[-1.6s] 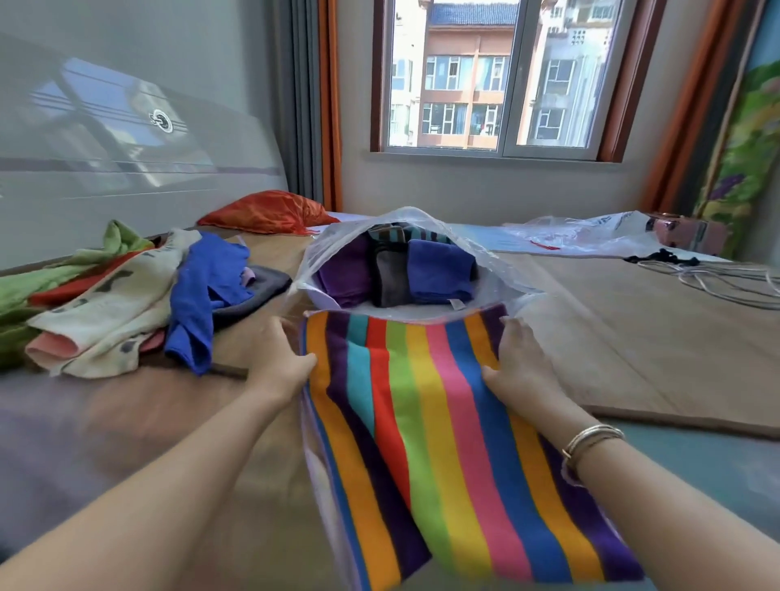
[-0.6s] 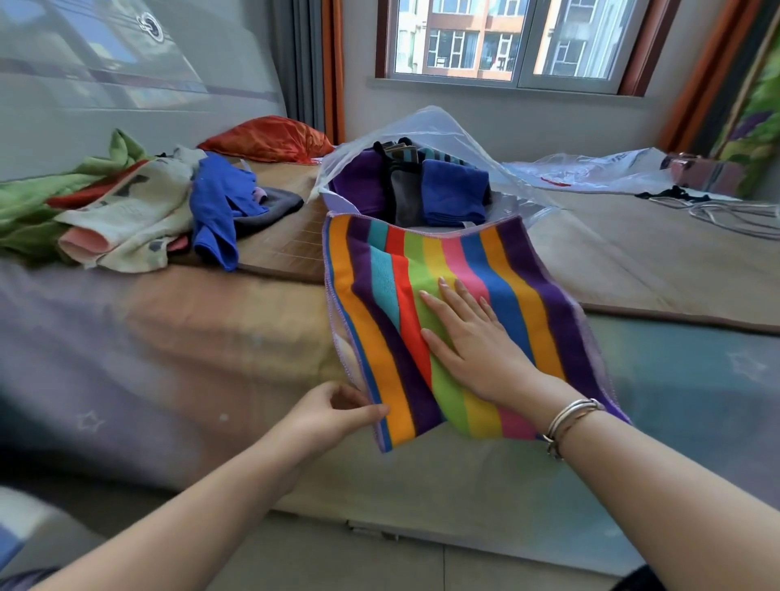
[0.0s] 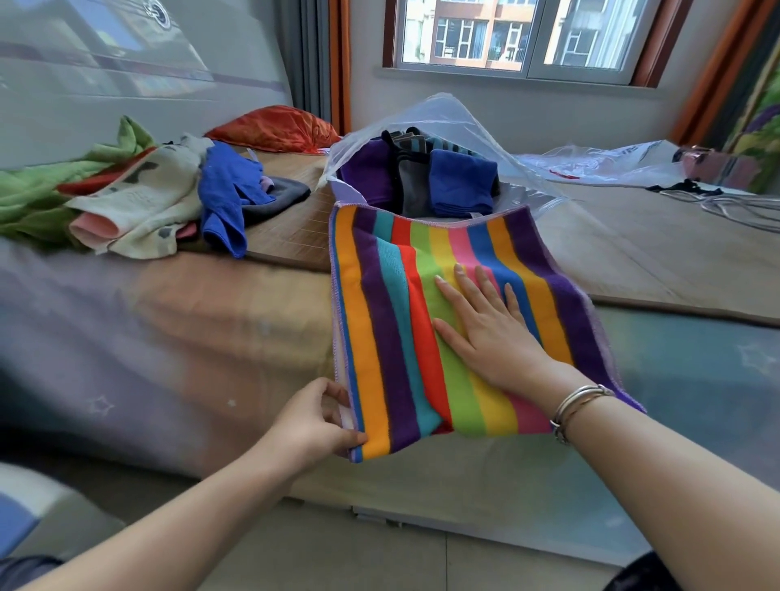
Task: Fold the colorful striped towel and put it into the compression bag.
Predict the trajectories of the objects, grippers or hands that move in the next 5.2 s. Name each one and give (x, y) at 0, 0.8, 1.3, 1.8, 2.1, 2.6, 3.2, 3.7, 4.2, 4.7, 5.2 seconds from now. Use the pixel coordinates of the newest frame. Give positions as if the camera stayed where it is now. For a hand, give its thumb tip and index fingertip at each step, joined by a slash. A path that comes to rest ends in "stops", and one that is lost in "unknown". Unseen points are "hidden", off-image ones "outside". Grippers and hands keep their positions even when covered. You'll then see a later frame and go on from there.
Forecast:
colorful striped towel: (451, 317) (452, 330) (454, 325) (446, 300) (454, 298) (446, 293) (443, 305) (436, 300) (424, 286) (415, 262) (459, 211)
left hand: (364, 444)/(348, 407) (350, 420)/(349, 422) (401, 382)/(361, 333) (372, 368)/(395, 356) (363, 314)/(350, 326) (339, 228)/(332, 227) (337, 257)/(295, 251) (348, 290)/(326, 288) (393, 246)/(400, 243) (392, 227)/(419, 245) (421, 192)/(429, 189)
right hand: (436, 318)/(438, 273) (475, 459)/(460, 355) (517, 401)/(488, 388) (538, 342)/(527, 341) (582, 326)/(569, 316) (539, 233)/(546, 228) (530, 256)/(565, 274) (541, 298)/(583, 300) (451, 243)/(443, 227) (385, 245)/(383, 279) (477, 198)/(468, 202)

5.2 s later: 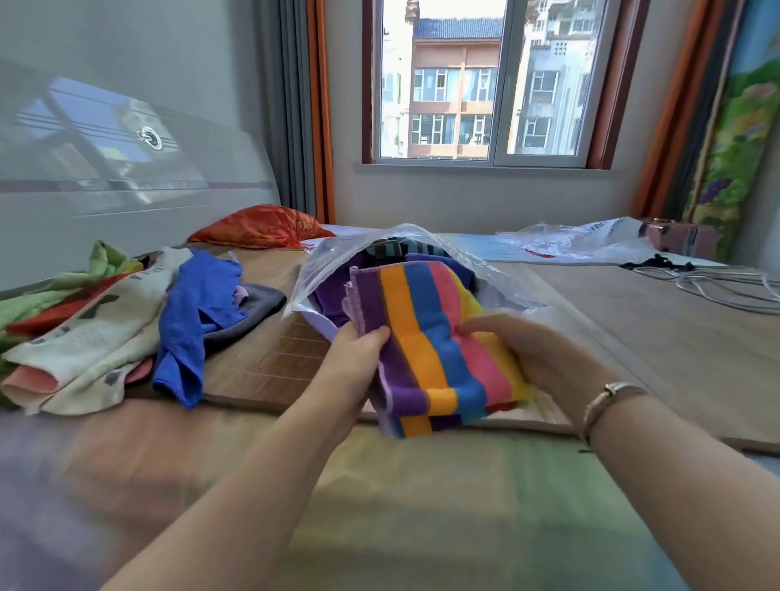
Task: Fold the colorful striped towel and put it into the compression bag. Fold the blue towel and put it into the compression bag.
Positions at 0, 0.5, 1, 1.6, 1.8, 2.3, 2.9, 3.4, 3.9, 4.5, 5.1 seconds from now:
colorful striped towel: (433, 344) (408, 281) (411, 261) (415, 257) (413, 257) (414, 266) stops
blue towel: (195, 312) (195, 312) (195, 312) (195, 312) (195, 312) (195, 312) (200, 317) (311, 362) (336, 399) (359, 502) (340, 445)
clear plastic compression bag: (412, 274) (412, 274) (405, 291) (407, 293) stops
left hand: (389, 330)/(398, 324) (411, 327)/(382, 304) (413, 343)/(390, 324) (415, 346)/(395, 327) (409, 344)/(394, 329) (286, 382)/(306, 364) (131, 407)/(146, 382) (269, 409)/(252, 354) (321, 445)/(354, 422) (374, 496)/(366, 491) (282, 421)/(263, 411)
right hand: (450, 330)/(442, 330) (443, 253)/(440, 246) (371, 275)/(386, 248) (382, 266)/(394, 242) (398, 281)/(407, 254) (354, 351)/(352, 330) (205, 371)/(200, 373) (370, 393)/(388, 409) (424, 422)/(451, 430) (430, 389)/(425, 392) (344, 403)/(330, 401)

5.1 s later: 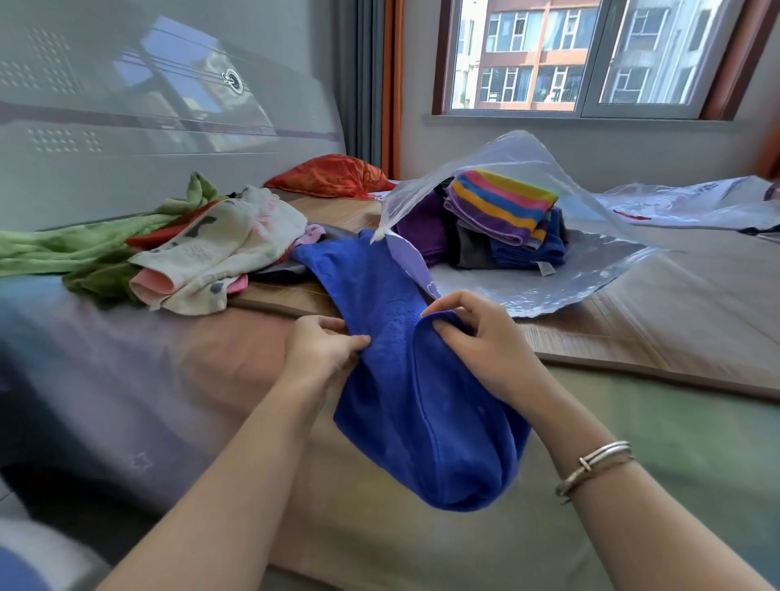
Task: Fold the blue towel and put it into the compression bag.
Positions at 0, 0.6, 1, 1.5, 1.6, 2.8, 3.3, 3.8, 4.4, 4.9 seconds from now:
blue towel: (414, 378) (421, 394) (432, 403) (443, 406) (446, 403) (483, 422) (558, 434) (512, 405) (533, 518) (410, 473)
left hand: (371, 338)/(353, 327) (347, 318)/(337, 325) (351, 295)/(341, 302) (379, 282)/(358, 298) (397, 294)/(374, 307) (467, 390)/(458, 350) (402, 288)/(407, 301) (338, 328)/(355, 306) (585, 335)/(569, 318) (473, 292)/(453, 298)
right hand: (437, 322)/(425, 318) (410, 331)/(408, 332) (417, 336)/(419, 337) (442, 341)/(440, 339) (451, 323)/(449, 319) (543, 270)/(561, 234) (759, 217)/outside outside (549, 294)/(549, 284) (511, 442)/(511, 415)

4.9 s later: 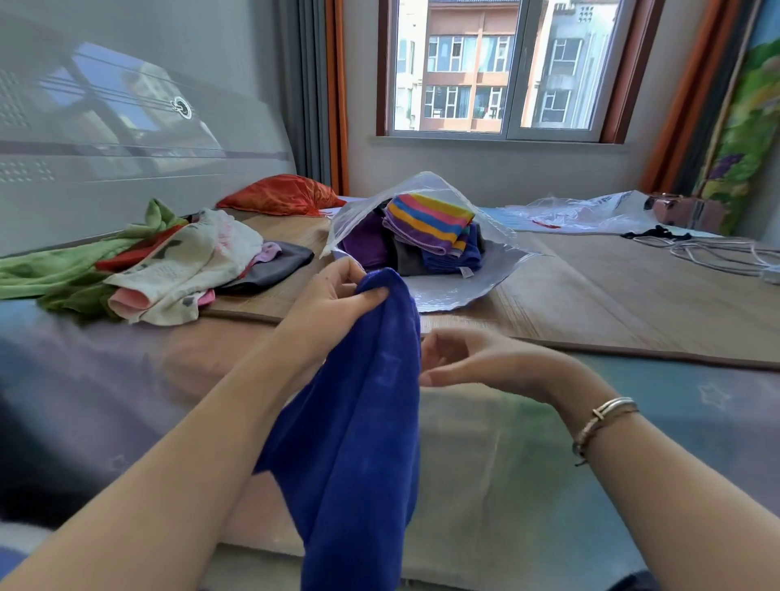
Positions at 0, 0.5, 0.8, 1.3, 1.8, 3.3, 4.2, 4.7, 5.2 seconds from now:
blue towel: (360, 433) (363, 441) (359, 438) (365, 437) (377, 440) (367, 437) (398, 420) (428, 363) (429, 392)
left hand: (386, 289)/(372, 293) (375, 288)/(376, 279) (385, 290)/(385, 284) (374, 281)/(369, 281) (375, 281)/(385, 273) (298, 276)/(302, 277) (303, 278)/(298, 274) (319, 248)/(324, 249) (387, 324)/(399, 303)
right hand: (414, 383)/(418, 369) (395, 337)/(389, 328) (393, 346)/(394, 345) (413, 405)/(402, 409) (416, 393)/(432, 394) (425, 405)/(447, 404) (529, 361)/(513, 364) (532, 271)/(520, 259) (533, 309)/(550, 327)

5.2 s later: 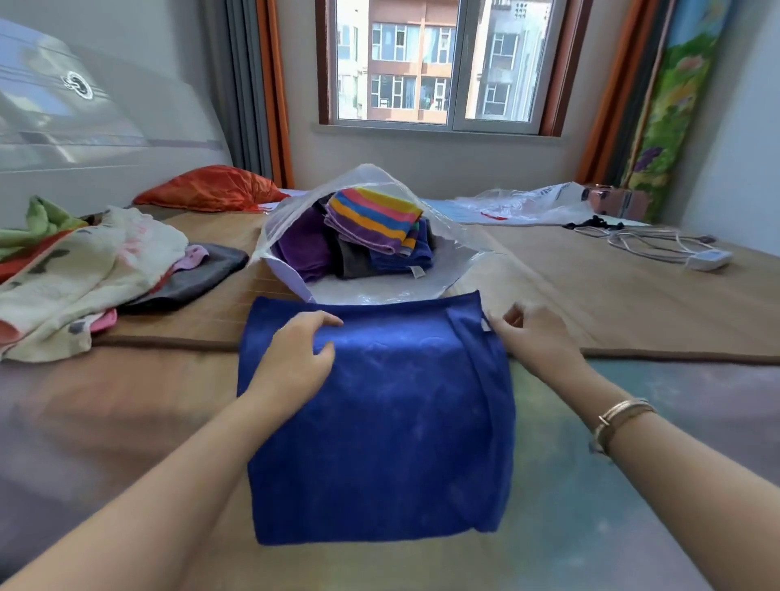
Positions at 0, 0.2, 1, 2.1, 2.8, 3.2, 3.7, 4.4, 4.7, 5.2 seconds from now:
blue towel: (380, 414) (374, 417) (376, 403) (389, 425) (387, 418) (389, 399) (387, 378) (381, 350) (381, 348) (389, 362)
left hand: (328, 342)/(341, 316) (423, 366)/(440, 343) (490, 373)/(479, 325) outside/(481, 482) (448, 498)/(445, 497) (349, 522)/(375, 485) (289, 369)/(260, 389) (269, 304)/(237, 315) (262, 355)/(245, 369) (248, 370)/(239, 392)
right hand: (487, 315)/(506, 334) (500, 420)/(519, 438) (500, 502)/(482, 470) (522, 571)/(517, 549) (470, 580)/(488, 477) (520, 518)/(488, 488) (503, 363)/(504, 370) (463, 301)/(487, 297) (488, 321)/(505, 339) (503, 339)/(523, 365)

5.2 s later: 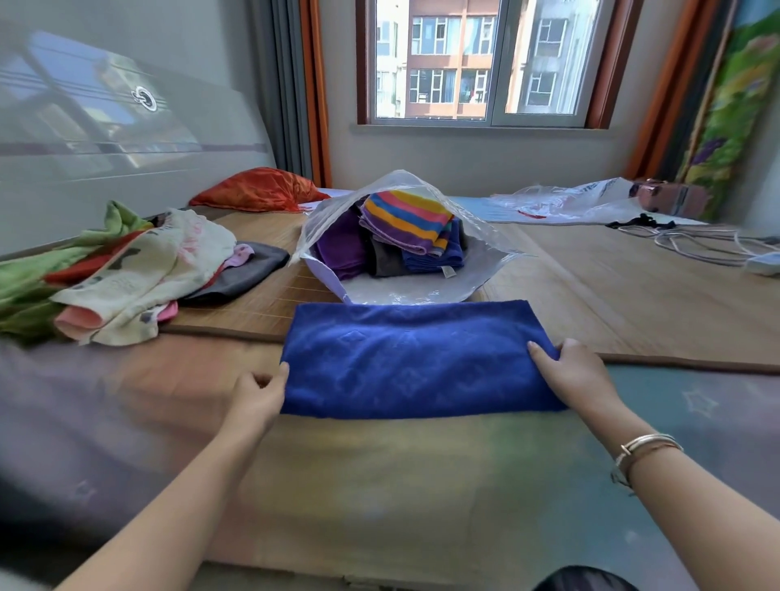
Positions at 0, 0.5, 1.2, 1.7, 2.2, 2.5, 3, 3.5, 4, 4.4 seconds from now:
blue towel: (417, 359) (404, 349) (374, 353) (375, 346) (359, 353) (372, 308) (385, 233) (348, 242) (367, 235) (360, 240)
left hand: (288, 361)/(280, 380) (336, 338)/(334, 329) (350, 321)/(358, 325) (335, 306)/(346, 307) (342, 296)/(349, 304) (340, 285)/(352, 289) (329, 253)/(282, 232) (305, 192)/(305, 216) (322, 206)/(327, 227) (306, 212)/(313, 233)
right hand: (530, 342)/(550, 368) (474, 296)/(479, 303) (368, 320)/(372, 322) (397, 293)/(397, 296) (363, 299)/(335, 292) (399, 287)/(408, 288) (390, 219)/(386, 204) (358, 218)/(360, 206) (327, 249)/(328, 216) (327, 243)/(331, 217)

